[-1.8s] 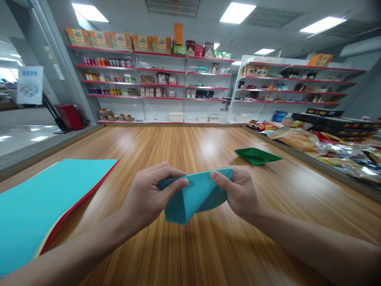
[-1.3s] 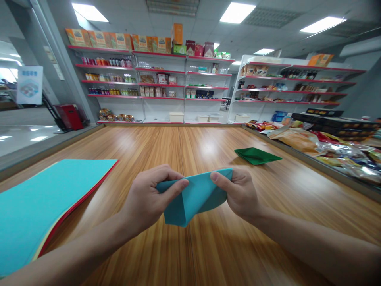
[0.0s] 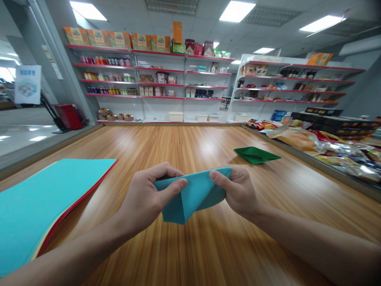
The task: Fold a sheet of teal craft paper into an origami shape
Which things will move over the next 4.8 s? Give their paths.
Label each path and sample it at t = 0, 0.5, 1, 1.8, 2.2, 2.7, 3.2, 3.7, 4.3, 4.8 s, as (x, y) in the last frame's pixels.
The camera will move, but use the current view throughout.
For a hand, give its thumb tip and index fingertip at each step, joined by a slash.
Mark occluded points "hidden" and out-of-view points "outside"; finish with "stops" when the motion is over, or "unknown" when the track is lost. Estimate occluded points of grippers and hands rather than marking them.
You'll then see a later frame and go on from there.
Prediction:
folded teal origami paper: (192, 195) (192, 195) (192, 195) (193, 199) (192, 201) (191, 208) (193, 207) (192, 208) (191, 212) (193, 230)
left hand: (186, 180)/(183, 186) (188, 181)/(184, 187) (183, 180)/(184, 187) (191, 189)/(186, 196) (191, 187)/(184, 200) (189, 194)/(184, 206) (190, 194)/(186, 206) (191, 194)/(187, 204) (190, 191)/(188, 203) (192, 206)/(177, 215)
right hand: (210, 174)/(214, 188) (210, 174)/(212, 188) (211, 173)/(214, 189) (208, 178)/(207, 189) (207, 179)/(206, 189) (201, 192)/(203, 198) (202, 192)/(200, 193) (202, 191)/(200, 192) (200, 189)/(200, 196) (196, 194)/(208, 205)

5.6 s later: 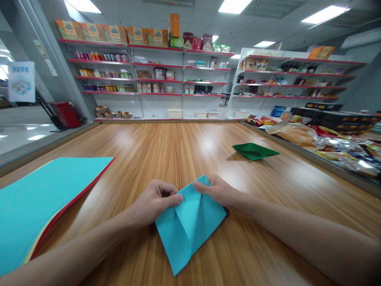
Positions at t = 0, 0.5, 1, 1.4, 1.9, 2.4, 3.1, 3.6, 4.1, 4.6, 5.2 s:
folded teal origami paper: (190, 221) (193, 225) (192, 228) (186, 192) (192, 206) (192, 220) (190, 208) (193, 181) (188, 184) stops
left hand: (187, 197)/(177, 210) (188, 201)/(178, 214) (187, 202)/(175, 215) (174, 179)/(169, 191) (184, 188)/(176, 202) (188, 197)/(177, 211) (182, 187)/(175, 201) (179, 181)/(179, 192) (175, 178)/(175, 188) (173, 177)/(174, 184) (173, 177)/(172, 190)
right hand: (193, 183)/(200, 198) (201, 171)/(215, 190) (199, 177)/(214, 192) (219, 156)/(199, 176) (196, 181)/(197, 188) (198, 199)/(196, 199) (200, 189)/(195, 188) (193, 175)/(190, 170) (190, 180)/(186, 170) (189, 188)/(181, 180) (188, 195)/(185, 198)

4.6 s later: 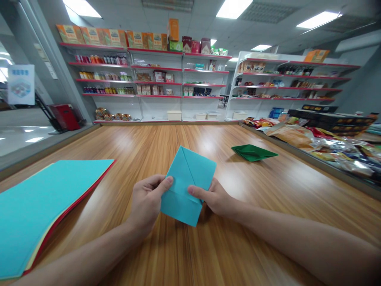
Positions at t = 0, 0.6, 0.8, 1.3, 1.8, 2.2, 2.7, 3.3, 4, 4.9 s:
folded teal origami paper: (188, 186) (187, 185) (190, 183) (182, 197) (184, 192) (181, 192) (183, 191) (181, 188) (180, 189) (183, 181)
left hand: (174, 178)/(175, 185) (174, 179)/(173, 190) (175, 182)/(175, 191) (178, 183)/(178, 195) (177, 186)/(176, 194) (175, 183)/(174, 193) (177, 182)/(174, 193) (173, 173)/(178, 184) (175, 177)/(180, 186) (176, 182)/(178, 198)
right hand: (190, 189)/(182, 181) (189, 196)/(186, 199) (189, 194)/(190, 206) (188, 204)/(191, 209) (191, 192)/(202, 204) (191, 197)/(204, 212) (191, 194)/(200, 206) (188, 191)/(198, 202) (185, 192)/(184, 196) (185, 182)/(183, 188)

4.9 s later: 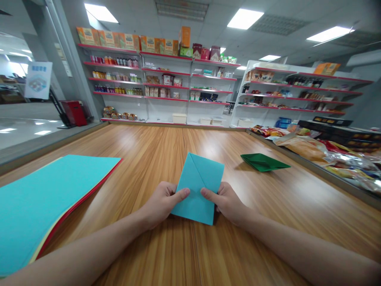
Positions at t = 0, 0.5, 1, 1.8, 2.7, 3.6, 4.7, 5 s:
folded teal origami paper: (198, 189) (195, 205) (198, 197) (197, 201) (199, 206) (200, 209) (208, 214) (207, 215)
left hand: (192, 189)/(192, 207) (186, 179)/(188, 194) unknown
right hand: (201, 190)/(197, 196) (202, 206)/(191, 204) (202, 194)/(192, 191) (198, 200)/(202, 185) (197, 196)/(205, 167) (183, 181)/(195, 157) (219, 224)/(202, 176) (223, 229)/(204, 177)

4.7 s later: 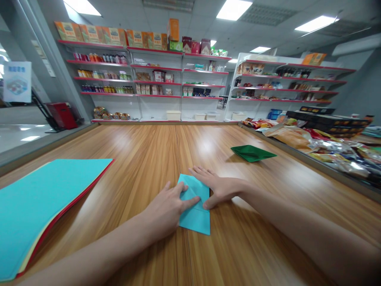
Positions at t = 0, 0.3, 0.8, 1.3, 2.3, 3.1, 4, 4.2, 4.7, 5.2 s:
folded teal origami paper: (194, 204) (194, 206) (187, 207) (187, 211) (192, 219) (189, 215) stops
left hand: (181, 212)/(201, 200) (175, 212)/(201, 207) (186, 212)/(196, 205) (193, 221)/(188, 201) (211, 271)/(195, 214) (212, 268)/(193, 213) (184, 227)/(190, 213) (183, 226)/(192, 212) (184, 228)/(191, 213) (183, 227)/(189, 215)
right hand: (204, 213)/(190, 170) (207, 217)/(191, 171) (192, 217)/(191, 171) (194, 202)/(199, 169) (198, 204)/(202, 168) (201, 204)/(208, 211) (189, 204)/(194, 210) (190, 204)/(195, 210) (190, 205)/(194, 210) (179, 204)/(179, 209)

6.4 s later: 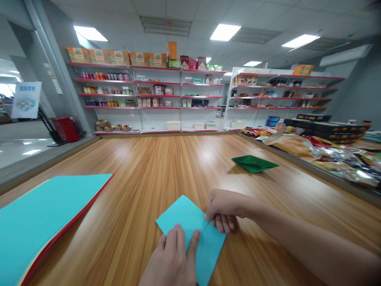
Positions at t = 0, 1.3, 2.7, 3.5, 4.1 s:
folded teal origami paper: (192, 234) (186, 193) (187, 228) (188, 230) (188, 232)
left hand: (200, 266)/(195, 231) (177, 201)/(157, 178) (178, 202)/(180, 204) (181, 210)/(185, 210) (181, 213)/(185, 212)
right hand: (208, 221)/(216, 230) (195, 187)/(199, 187) (193, 205)/(188, 206) (196, 193)/(203, 208) (197, 194)/(199, 203)

